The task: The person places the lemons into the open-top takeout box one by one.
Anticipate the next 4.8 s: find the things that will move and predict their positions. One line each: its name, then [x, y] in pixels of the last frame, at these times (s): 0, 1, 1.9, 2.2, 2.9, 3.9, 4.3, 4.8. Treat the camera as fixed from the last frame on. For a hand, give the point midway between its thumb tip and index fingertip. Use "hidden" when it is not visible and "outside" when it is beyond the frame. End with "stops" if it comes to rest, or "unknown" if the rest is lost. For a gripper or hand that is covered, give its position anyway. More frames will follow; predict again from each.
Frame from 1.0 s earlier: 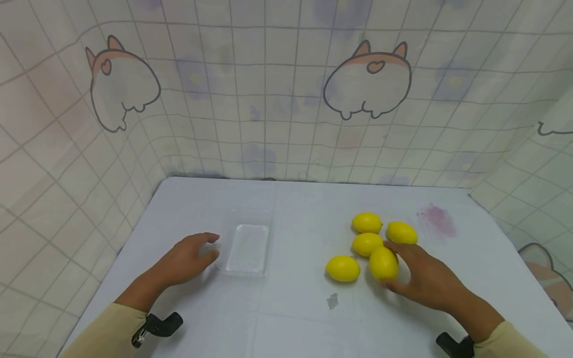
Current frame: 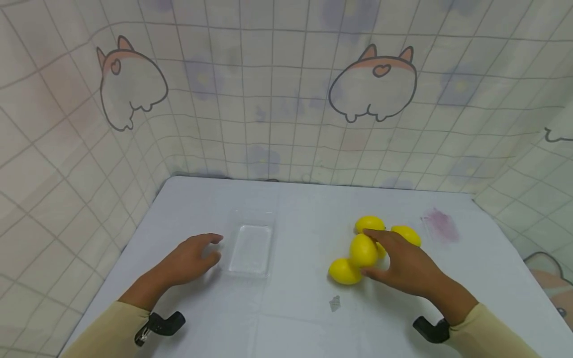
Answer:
yellow lemon: [364, 252] [337, 246] [314, 245] [306, 244] [289, 247] [270, 249] [268, 248] [259, 240]
right hand: [360, 248] [333, 243] unknown

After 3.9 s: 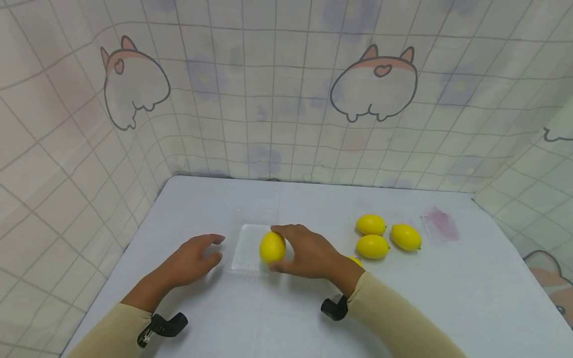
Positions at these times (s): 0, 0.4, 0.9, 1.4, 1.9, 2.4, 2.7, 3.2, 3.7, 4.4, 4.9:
yellow lemon: [272, 248] [270, 247] [260, 238] stops
yellow lemon: [355, 264] [355, 264] [355, 264] [355, 264] [355, 264] [342, 265] [343, 267] [337, 270] [336, 270] [335, 271] [320, 259]
right hand: [271, 244] [269, 243] [282, 243] [311, 246] [331, 254] [339, 263] [343, 266] [338, 267] [328, 270] [330, 269] [316, 257]

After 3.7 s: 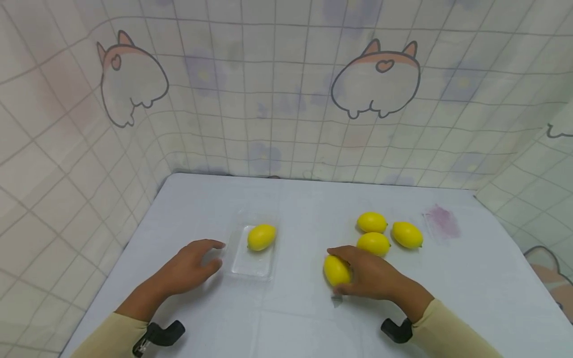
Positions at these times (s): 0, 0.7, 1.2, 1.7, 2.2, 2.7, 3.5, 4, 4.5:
yellow lemon: [338, 271] [336, 270] [321, 258] [302, 253] [287, 249] [275, 249] [241, 256] stops
right hand: [329, 268] [330, 267] [316, 255] [299, 250] [284, 247] [273, 246] [273, 248] [296, 245] [321, 239]

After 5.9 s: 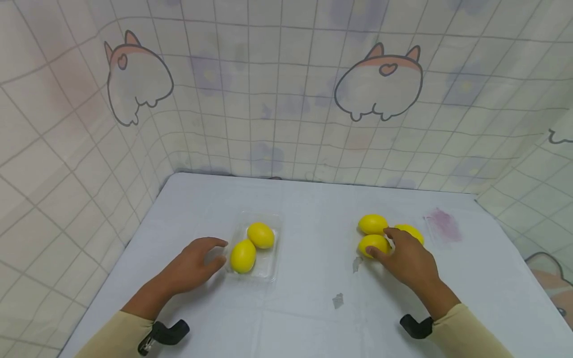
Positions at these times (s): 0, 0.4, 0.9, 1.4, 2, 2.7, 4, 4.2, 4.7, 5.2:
yellow lemon: [373, 246] [373, 245] [368, 246] [354, 242] [348, 245] [340, 251] [301, 243] [295, 243] [279, 246] [272, 250]
right hand: [371, 237] [371, 240] [364, 242] [355, 241] [344, 242] [335, 245] [297, 240] [291, 241] [277, 243] [269, 246]

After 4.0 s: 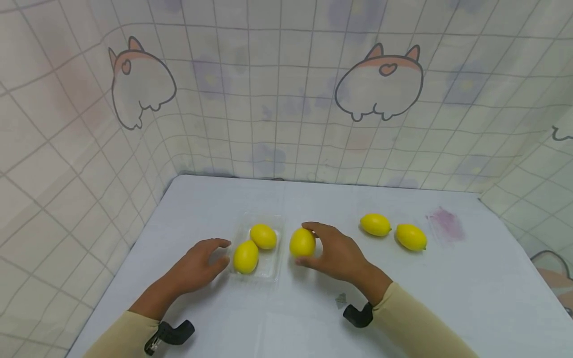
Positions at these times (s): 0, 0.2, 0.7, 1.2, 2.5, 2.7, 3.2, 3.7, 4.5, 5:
yellow lemon: [303, 244] [297, 243] [281, 246] [274, 250] [266, 254] stops
right hand: [299, 241] [293, 241] [279, 243] [272, 246] [324, 230] [337, 224] [361, 215] [384, 216] [404, 227] [403, 233]

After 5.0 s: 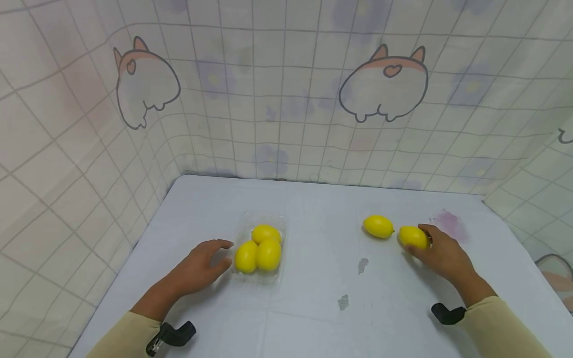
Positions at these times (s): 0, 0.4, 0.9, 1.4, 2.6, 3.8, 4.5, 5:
yellow lemon: [414, 238] [412, 235] [391, 223] [366, 215] [315, 215] [287, 214] [275, 218] [275, 219]
right hand: [406, 235] [404, 231] [384, 220] [361, 214] [312, 214] [285, 212] [279, 213] [313, 213]

